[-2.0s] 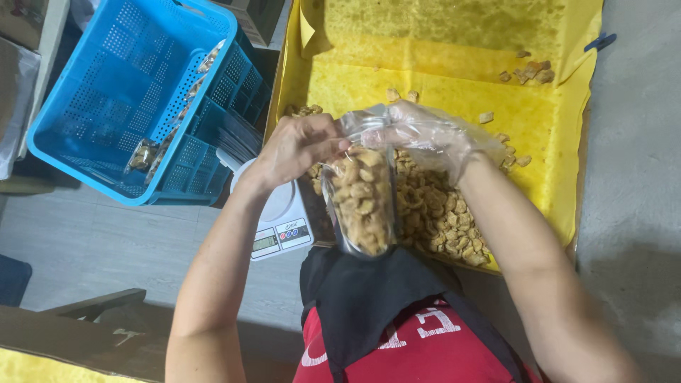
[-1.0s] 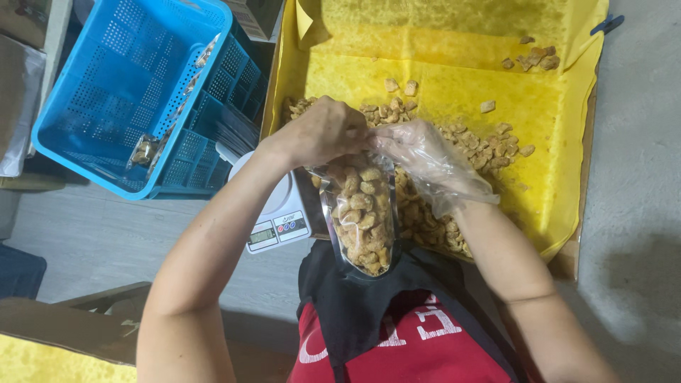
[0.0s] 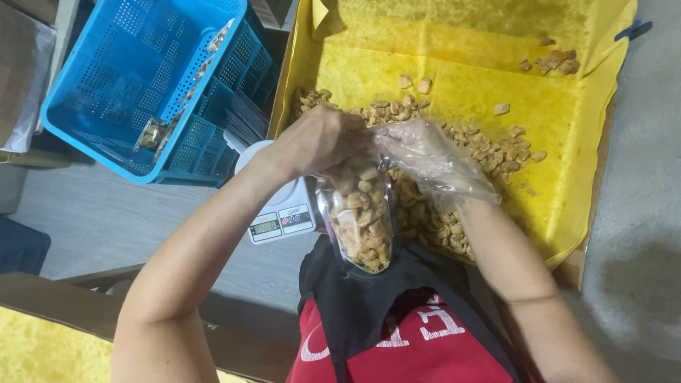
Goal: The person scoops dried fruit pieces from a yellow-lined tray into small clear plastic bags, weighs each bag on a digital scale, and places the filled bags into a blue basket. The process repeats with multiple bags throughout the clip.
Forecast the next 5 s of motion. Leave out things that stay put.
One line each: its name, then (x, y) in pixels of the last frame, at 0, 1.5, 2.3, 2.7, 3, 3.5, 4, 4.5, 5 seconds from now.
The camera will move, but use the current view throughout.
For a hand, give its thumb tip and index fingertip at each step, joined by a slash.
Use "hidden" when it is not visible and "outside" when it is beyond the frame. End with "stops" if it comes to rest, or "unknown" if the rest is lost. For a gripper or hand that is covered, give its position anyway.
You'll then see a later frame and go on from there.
clear pouch full of dried fruit: (360, 207) (93, 76) (188, 121) (164, 105) (164, 105) (164, 105) hidden hidden hidden
clear silver-backed pouch: hidden hidden hidden hidden (259, 149) (249, 144) (360, 113) (414, 156) (405, 150)
left hand: (364, 146)/(366, 141) (77, 82)/(70, 59) (192, 124)/(191, 115) (221, 130)/(222, 134) (265, 147)/(253, 146) (247, 142)/(249, 149) (381, 158)/(380, 155) (421, 181)/(418, 180) (409, 177)/(404, 173)
right hand: (377, 145)/(376, 154) (346, 109)/(342, 107) (320, 126)/(331, 129) (319, 127)/(326, 128) (328, 136)/(335, 137) (361, 141)/(358, 140) (405, 153)/(395, 153) (436, 170)/(424, 170) (420, 165)/(410, 168)

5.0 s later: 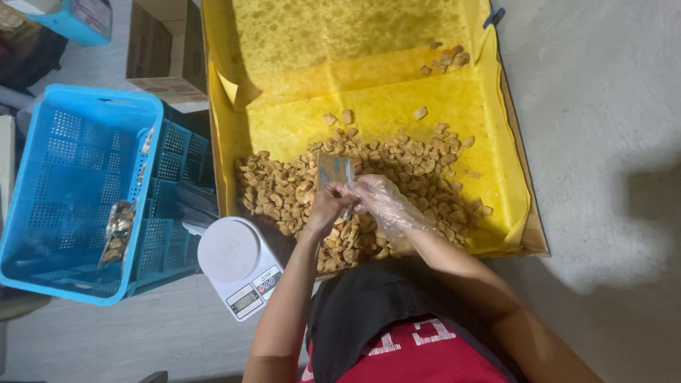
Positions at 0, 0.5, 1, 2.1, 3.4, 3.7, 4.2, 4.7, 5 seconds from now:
left hand: (352, 196)/(346, 194) (340, 196)/(337, 196) (340, 188)/(344, 183) (282, 176)/(269, 162) (281, 175)/(289, 166) (274, 179)/(284, 170) (280, 179)/(287, 170) stops
right hand: (351, 185)/(345, 189) (346, 188)/(341, 194) (349, 185)/(348, 192) (365, 168)/(358, 161) (366, 172)/(365, 182) (382, 160)/(386, 168) (381, 170)/(384, 176) (370, 169)/(382, 174) (366, 166)/(368, 169)

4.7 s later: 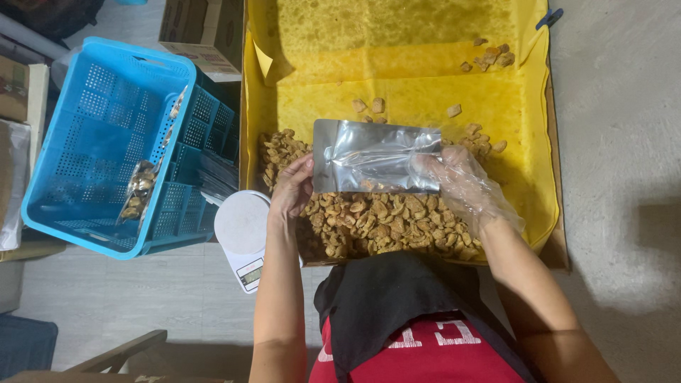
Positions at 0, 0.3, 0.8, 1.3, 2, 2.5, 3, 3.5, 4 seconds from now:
clear silver-backed pouch: (376, 156) (377, 157) (382, 163) (392, 170) (387, 139) (323, 164) (335, 164) (345, 190) (377, 198)
handful of dried fruit pieces: hidden hidden hidden hidden hidden hidden hidden (452, 210) (451, 187)
left hand: (310, 162)/(317, 153) (313, 161)/(320, 153) (323, 170)/(330, 159) (325, 158)/(336, 162) (360, 159)/(388, 139) (306, 183)/(313, 146) (315, 179)/(319, 144) (327, 204)/(334, 168) (368, 208)/(375, 176)
right hand: (412, 164)/(421, 170) (408, 160)/(407, 164) (419, 168)/(424, 174) (450, 166)/(449, 160) (398, 149)/(393, 138) (436, 193)/(408, 180) (499, 222)/(517, 213) (475, 188)/(461, 196) (489, 167)/(447, 164)

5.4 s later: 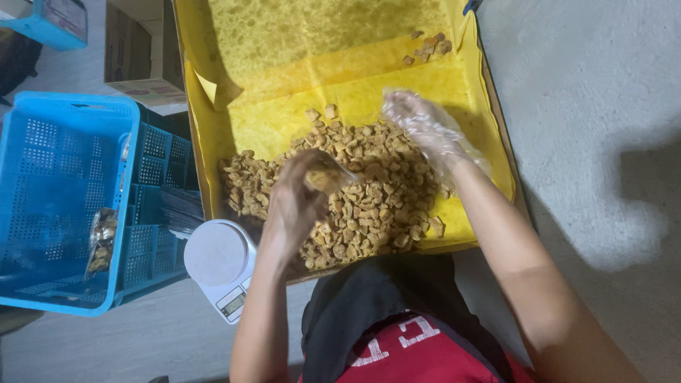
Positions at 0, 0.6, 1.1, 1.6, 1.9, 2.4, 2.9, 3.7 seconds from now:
clear silver-backed pouch: (328, 177) (303, 179) (323, 174) (373, 158) (368, 158) (346, 156) (336, 165) (337, 170)
handful of dried fruit pieces: (319, 179) (301, 184) (321, 176) hidden hidden hidden hidden hidden
handful of dried fruit pieces: hidden hidden (382, 163) (383, 142) (368, 155) (352, 155) (335, 166) (331, 168)
handful of dried fruit pieces: hidden hidden hidden hidden hidden hidden (445, 187) (414, 168)
left hand: (325, 175)/(329, 153) (291, 195)/(288, 160) (314, 195)/(310, 154) (371, 175)/(350, 139) (369, 174)/(360, 138) (341, 155)/(347, 126) (319, 179)/(330, 142) (337, 178)/(337, 145)
right hand: (380, 111)/(379, 101) (384, 191)/(365, 166) (366, 163)/(366, 144) (396, 134)/(385, 108) (392, 113)/(404, 99) (472, 156)/(476, 147) (458, 162)/(441, 181) (435, 140)/(408, 148)

